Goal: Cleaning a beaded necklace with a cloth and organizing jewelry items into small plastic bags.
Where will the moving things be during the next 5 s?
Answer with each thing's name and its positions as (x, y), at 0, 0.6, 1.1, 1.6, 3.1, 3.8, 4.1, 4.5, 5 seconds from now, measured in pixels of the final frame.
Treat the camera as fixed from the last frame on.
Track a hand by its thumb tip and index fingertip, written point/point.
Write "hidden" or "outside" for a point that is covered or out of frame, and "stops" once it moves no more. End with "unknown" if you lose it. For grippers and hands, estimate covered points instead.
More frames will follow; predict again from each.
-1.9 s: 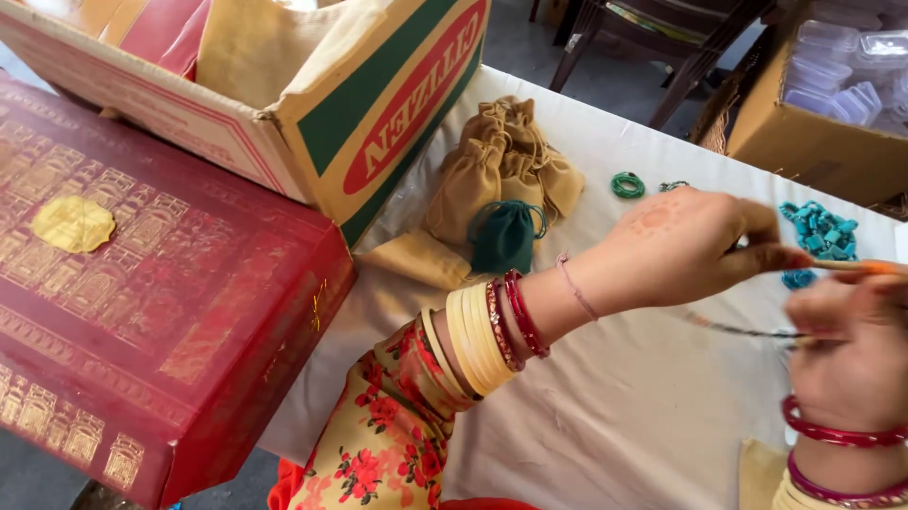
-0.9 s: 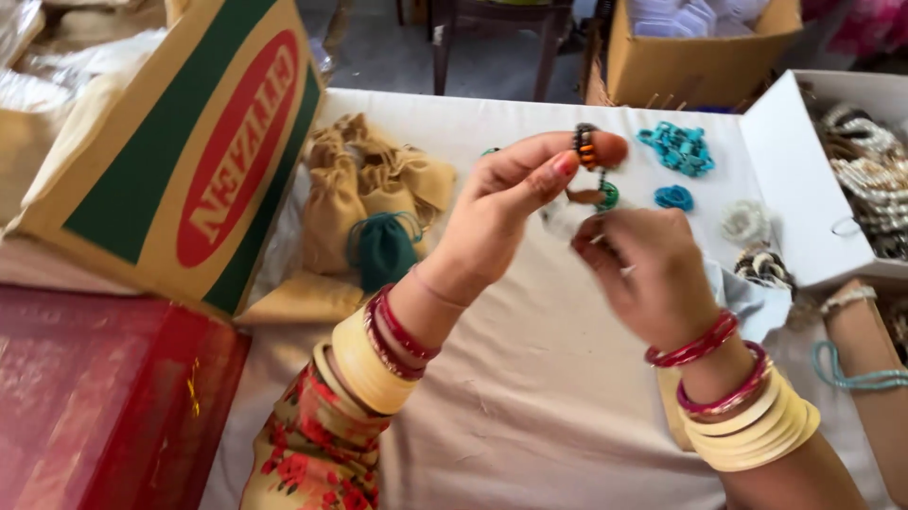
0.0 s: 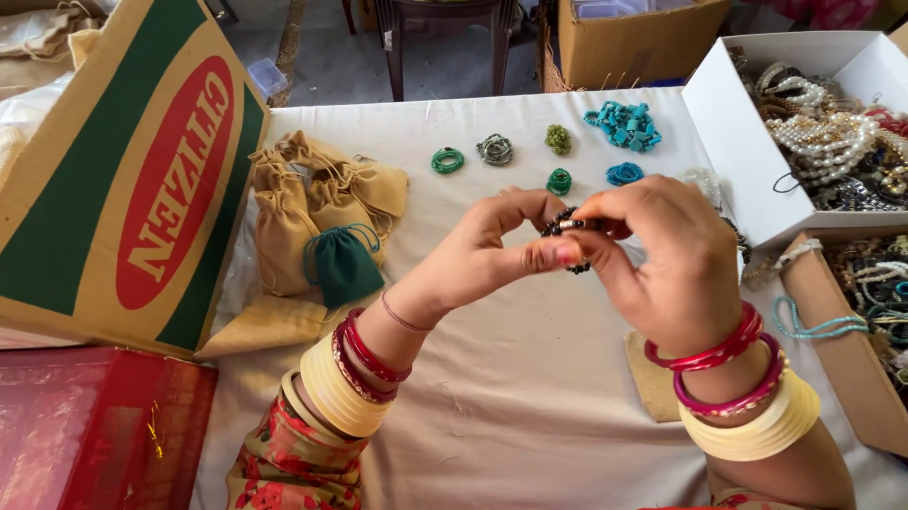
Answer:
black and orange beaded necklace: (567, 231) (540, 218) (533, 215) (527, 215) (437, 198) stops
flat tan drawstring pouch: (265, 326) (265, 326) (265, 326) (265, 326) (265, 326) (265, 326) (265, 326) (265, 326) (292, 324)
left hand: (570, 255)/(565, 232) (540, 209)/(542, 218) (534, 217)/(535, 218) (530, 223)/(520, 223) (438, 192)/(426, 181) (428, 127)/(420, 118) (123, 103)/(122, 104) (146, 156)/(115, 155) (275, 354)/(273, 332)
right hand: (571, 225)/(591, 215) (559, 231)/(546, 208) (545, 233)/(536, 206) (529, 241)/(532, 213) (514, 243)/(508, 233) (523, 246)/(513, 234) (515, 234)/(506, 223) (510, 225)/(499, 218) (504, 235)/(492, 227)

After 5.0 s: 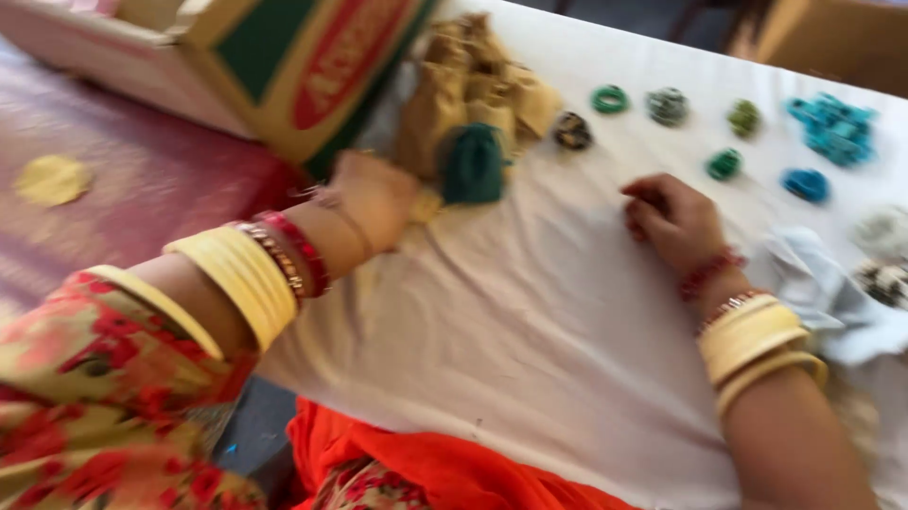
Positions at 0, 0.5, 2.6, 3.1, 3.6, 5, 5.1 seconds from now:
flat tan drawstring pouch: (421, 205) (517, 318) stops
large beige cloth bag: hidden hidden hidden outside (162, 1) outside outside
left hand: (399, 224)/(402, 206) (473, 330)/(508, 295) unknown
right hand: (641, 206)/(632, 194) (635, 222)/(628, 208) (670, 225)/(664, 213) (676, 231)/(667, 220) (678, 226)/(669, 215) (696, 230)/(686, 220) (698, 231)/(689, 222)

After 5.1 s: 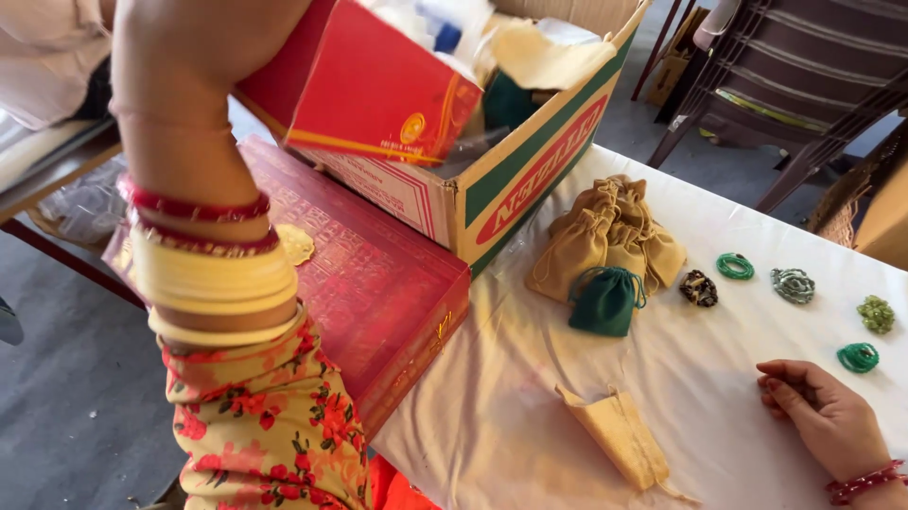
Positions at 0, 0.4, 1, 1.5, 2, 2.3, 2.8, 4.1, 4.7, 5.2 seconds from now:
open red box of plastic bags: (372, 85) (322, 109) (618, 414) (583, 369) (496, 372) stops
small clear plastic bag: hidden hidden hidden hidden hidden hidden (887, 343) (799, 391) (791, 393) (783, 395)
left hand: outside/(281, 38) (249, 187)/(226, 224) outside (560, 418)/(527, 408) (530, 327)/(542, 300) (564, 318)/(559, 305) (890, 337)/(883, 302) (811, 381)/(787, 372) (793, 384)/(780, 367) (779, 375)/(781, 363)
right hand: (777, 385)/(764, 372) (776, 387)/(768, 375) (796, 415)/(780, 355) (652, 437)/(672, 351) (598, 443)/(597, 348) (625, 446)/(623, 362) (896, 401)/outside (793, 403)/(832, 380) (810, 403)/(821, 374) (765, 404)/(798, 369)

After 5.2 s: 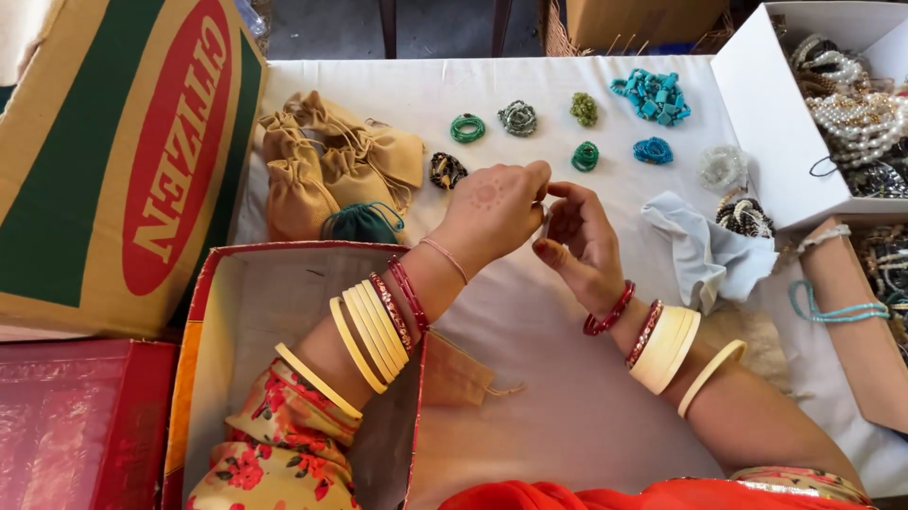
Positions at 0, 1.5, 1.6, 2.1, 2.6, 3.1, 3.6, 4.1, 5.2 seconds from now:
small clear plastic bag: (546, 224) (541, 186) (537, 187) (555, 198) (551, 216) (572, 195) (574, 196) (571, 202) (523, 225)
dark green bead coil: (585, 157) (586, 176) (598, 161) (559, 195) (552, 230) (578, 202) (580, 201) (576, 209) (517, 222)
left hand: (537, 206)/(534, 194) (555, 215)/(536, 171) (553, 212)/(532, 167) (571, 225)/(571, 200) (563, 201)/(599, 212) (574, 219)/(581, 203) (571, 217)/(564, 200) (559, 187)/(547, 168) (506, 143)/(505, 135)
right hand: (534, 243)/(547, 193) (581, 178)/(574, 170) (586, 165)/(580, 150) (579, 196)/(563, 170) (572, 204)/(578, 173) (599, 178)/(609, 174) (581, 181)/(588, 178) (575, 175)/(574, 176) (709, 165)/(701, 149)

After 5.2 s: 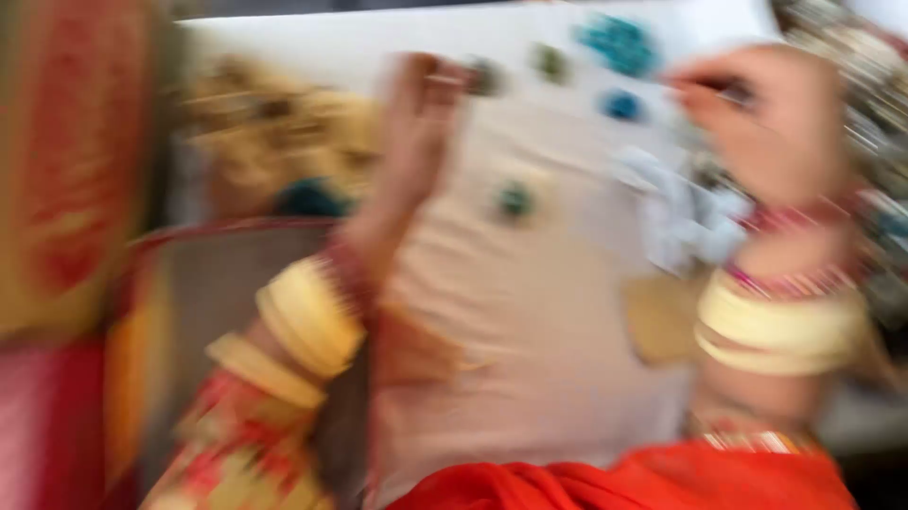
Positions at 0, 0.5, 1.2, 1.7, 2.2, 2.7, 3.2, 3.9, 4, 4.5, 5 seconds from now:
small clear plastic bag: hidden hidden (469, 155) (531, 134) (523, 146) (498, 146) (493, 167) (345, 56) (347, 68) (379, 72) (440, 123)
left hand: (458, 79)/(457, 70) (242, 225)/(225, 210) (427, 179)/(413, 146) (528, 147)/(523, 128) (532, 161)/(498, 156) (535, 177)/(485, 157) (541, 203)/(537, 132) (417, 69)/(372, 37) (400, 59)/(358, 37) (418, 68)/(366, 37) (460, 136)/(437, 99)

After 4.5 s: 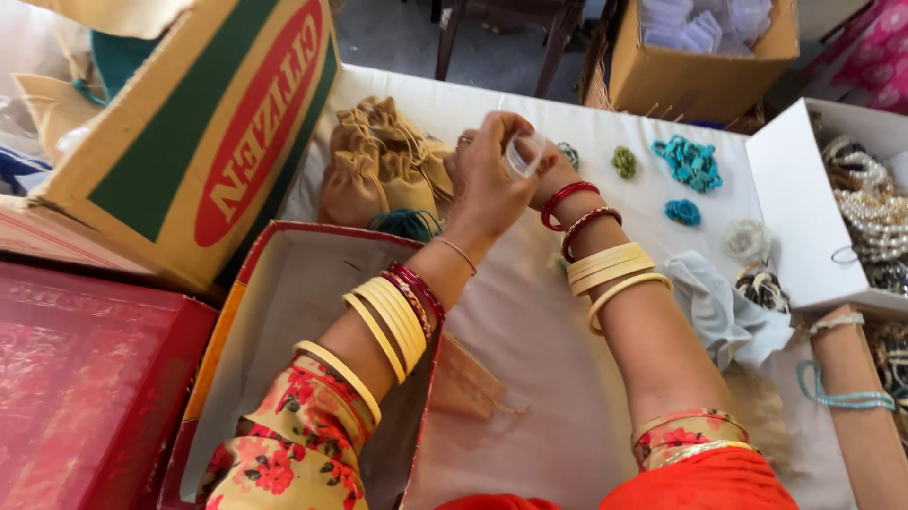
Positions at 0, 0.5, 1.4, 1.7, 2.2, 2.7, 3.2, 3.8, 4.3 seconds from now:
small clear plastic bag: (524, 153) (556, 204) (582, 230) (582, 221) (580, 227) (578, 228) (586, 223) (599, 231) (605, 234)
left hand: (557, 157)/(523, 125) (571, 219)/(558, 184) (586, 266)/(605, 235) (590, 256)/(606, 223) (586, 270)/(612, 234) (586, 267)/(615, 225) (584, 258)/(605, 173) (588, 251)/(581, 242) (577, 233)/(579, 209)
right hand: (500, 170)/(499, 147) (575, 213)/(568, 201) (612, 221)/(610, 205) (592, 255)/(600, 215) (603, 225)/(605, 211) (606, 251)/(584, 231) (598, 234)/(604, 212) (616, 220)/(627, 218) (611, 213)/(618, 209)

